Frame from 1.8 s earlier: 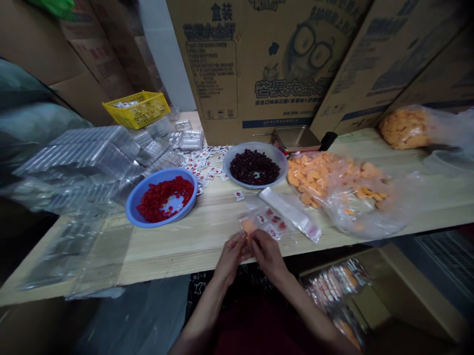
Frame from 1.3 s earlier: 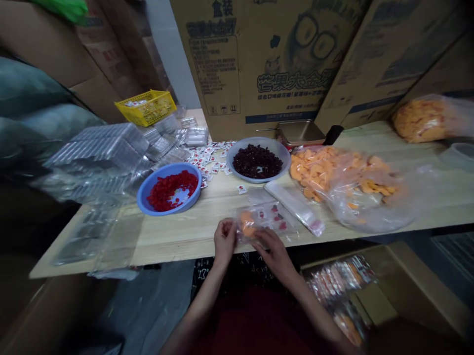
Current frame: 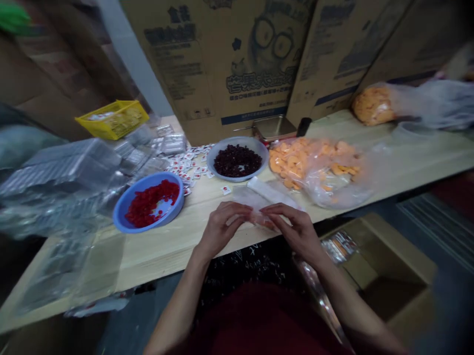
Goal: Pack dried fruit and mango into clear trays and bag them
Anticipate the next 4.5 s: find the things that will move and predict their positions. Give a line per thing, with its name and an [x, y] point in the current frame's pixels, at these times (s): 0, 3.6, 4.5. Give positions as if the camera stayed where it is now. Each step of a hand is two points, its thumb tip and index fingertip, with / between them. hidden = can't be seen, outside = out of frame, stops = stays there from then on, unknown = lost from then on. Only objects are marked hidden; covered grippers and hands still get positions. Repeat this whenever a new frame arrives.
clear compartment tray: hidden [60, 272] [53, 247]
left hand: [247, 219]/[253, 216] [74, 264]/[73, 264] outside/[7, 270]

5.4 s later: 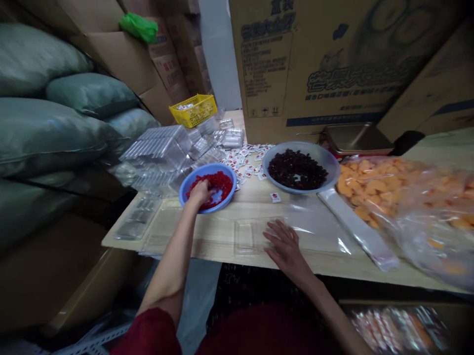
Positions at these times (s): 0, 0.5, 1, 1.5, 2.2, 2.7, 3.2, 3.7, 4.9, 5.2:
left hand: [217, 192]/[214, 187] [223, 196]/[223, 194] [221, 191]/[220, 194] [220, 182]/[217, 177] [233, 193]/[233, 189] [218, 195]/[219, 193] [215, 191]/[213, 190] [213, 186]/[211, 184] [219, 201]/[220, 200] [214, 188]/[211, 191]
right hand: [269, 245]/[265, 234] outside/[358, 326] [343, 199]/[335, 190] [298, 175]/[294, 176] [275, 219]/[275, 223] [280, 212]/[278, 214] [313, 183]/[310, 184] [300, 180]/[296, 179] [293, 234]/[288, 232] [298, 243]/[293, 238]

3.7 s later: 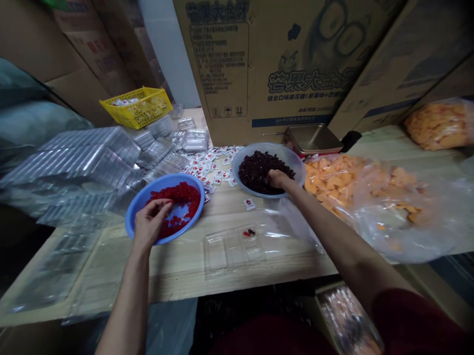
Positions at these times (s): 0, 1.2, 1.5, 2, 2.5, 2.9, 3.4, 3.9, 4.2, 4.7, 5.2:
small white sachet with red print: [250, 204] [250, 204] [250, 204] [250, 204] [250, 204] [250, 204] [250, 204] [250, 204] [250, 204] [248, 203] [244, 217]
red dried fruit piece: hidden hidden hidden [193, 229] [246, 250] stops
left hand: [174, 206]/[172, 202] [185, 221]/[186, 219] [176, 208]/[173, 211] [197, 227]/[194, 226] [239, 242]/[244, 243] [186, 216]/[187, 213] [245, 243]/[248, 242] [255, 254]/[258, 253] [227, 196]/[226, 192] [223, 200]/[226, 199] [230, 231]/[233, 229]
right hand: [272, 183]/[268, 182] [273, 249]/[267, 247] [280, 259]/[274, 253] [249, 250]/[242, 250] [262, 261]/[254, 258] [260, 253]/[253, 250] [263, 252]/[257, 248] [263, 259]/[256, 255] [275, 247]/[269, 243] [249, 207]/[246, 207] [263, 212]/[256, 213]

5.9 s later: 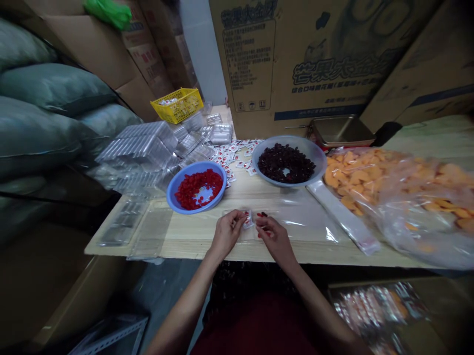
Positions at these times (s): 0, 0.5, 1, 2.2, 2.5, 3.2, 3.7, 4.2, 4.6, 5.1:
orange mango slice: hidden hidden hidden [366, 216] [238, 227] [236, 234] stops
orange mango slice: hidden hidden hidden hidden hidden hidden hidden [408, 219] [396, 223] [233, 213]
small white sachet with red print: [250, 223] [250, 233] stops
left hand: [247, 220]/[248, 223] [246, 229]/[248, 222] [237, 225]/[234, 218] [250, 226]/[252, 219] [240, 229]/[244, 222] [231, 228]/[230, 226] [232, 221]/[227, 209] [239, 223]/[235, 213] [252, 226]/[250, 219] [231, 220]/[230, 215]
right hand: [257, 228]/[255, 224] [256, 245]/[247, 242] [439, 216]/[432, 211] [368, 224]/[369, 214] [243, 229]/[240, 222] [260, 235]/[256, 231] [450, 227]/[444, 226] [411, 222]/[415, 219] [399, 230]/[404, 222] [235, 214]/[233, 208]

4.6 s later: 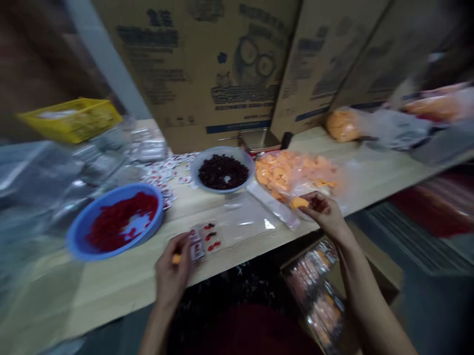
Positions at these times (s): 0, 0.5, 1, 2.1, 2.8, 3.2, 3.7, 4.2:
orange mango slice: [298, 203] [175, 236] [174, 237] [179, 249] [179, 248] [179, 244] [183, 243] [186, 242]
left hand: [192, 244]/[191, 237] [171, 245]/[171, 240] [161, 252]/[163, 247] [170, 255]/[170, 256] [172, 248]/[173, 245] [173, 251]/[171, 252] [197, 251]/[190, 228] [63, 300]/[60, 307]
right hand: [298, 208]/[300, 201] [175, 237]/[173, 230] [173, 236]/[167, 235] [175, 244]/[164, 252] [177, 248]/[176, 249] [178, 246]/[178, 247] [192, 222]/[179, 229] [201, 257]/[197, 233]

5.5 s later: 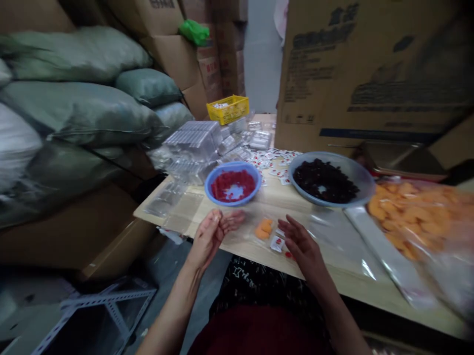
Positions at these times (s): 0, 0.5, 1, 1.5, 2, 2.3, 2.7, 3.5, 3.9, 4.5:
clear compartment tray: [276, 238] [276, 238] [278, 234] [279, 246] [278, 253] [262, 236] [261, 240] [263, 237] [273, 229] [269, 227]
clear plastic tray lid: [244, 225] [291, 261] [280, 233] [281, 245] [282, 252] [264, 235] [263, 238] [264, 235] [275, 228] [272, 226]
orange mango slice: [261, 234] [261, 234] [264, 232] [261, 245] [267, 261] [252, 250] [251, 252] [254, 249] [265, 242] [262, 240]
orange mango slice: [266, 225] [266, 225] [267, 222] [263, 234] [259, 244] [248, 236] [246, 238] [248, 236] [258, 229] [254, 227]
small white sachet with red print: [278, 244] [278, 244] [275, 240] [278, 253] [283, 261] [268, 240] [268, 243] [270, 241] [282, 235] [276, 229]
small white sachet with red print: [279, 227] [279, 227] [281, 226] [281, 236] [276, 241] [258, 225] [258, 228] [261, 226] [271, 219] [264, 215]
red dried fruit piece: hidden [300, 233] [297, 231] [288, 226] [279, 219] [275, 216] [273, 218] [274, 215] [286, 209] [280, 206]
dark dried fruit piece: hidden [305, 236] [301, 234] [293, 227] [284, 218] [279, 214] [278, 217] [278, 214] [291, 208] [284, 204]
red dried fruit piece: hidden [296, 242] [292, 240] [287, 235] [282, 230] [279, 227] [277, 230] [279, 227] [292, 220] [285, 216]
dark dried fruit piece: hidden [301, 245] [298, 243] [292, 236] [287, 229] [284, 225] [283, 228] [284, 224] [298, 218] [290, 214]
red dried fruit piece: [288, 254] [288, 254] [288, 250] [286, 246] [283, 241] [282, 239] [282, 242] [284, 238] [298, 231] [290, 226]
red dried fruit piece: hidden [298, 256] [295, 254] [293, 246] [290, 238] [289, 234] [289, 236] [289, 233] [304, 227] [297, 221]
clear plastic bag: hidden hidden [339, 231] [339, 231] [339, 231] [331, 239] [325, 234] [328, 230] [323, 234] [323, 234]
left hand: [220, 215]/[224, 219] [270, 250]/[261, 239] [264, 213]/[264, 208] [260, 229]/[255, 223] [269, 251]/[268, 241] [257, 238]/[256, 229] [255, 241]/[254, 231] [255, 237]/[255, 229] [267, 230]/[266, 221] [264, 228]/[262, 219]
right hand: [287, 236]/[289, 216] [335, 267]/[337, 262] [305, 245]/[309, 238] [306, 248]/[311, 238] [314, 241]/[313, 232] [319, 234]/[325, 231] [328, 240]/[326, 241] [329, 231]/[328, 232] [317, 230]/[320, 240] [320, 230]/[321, 233]

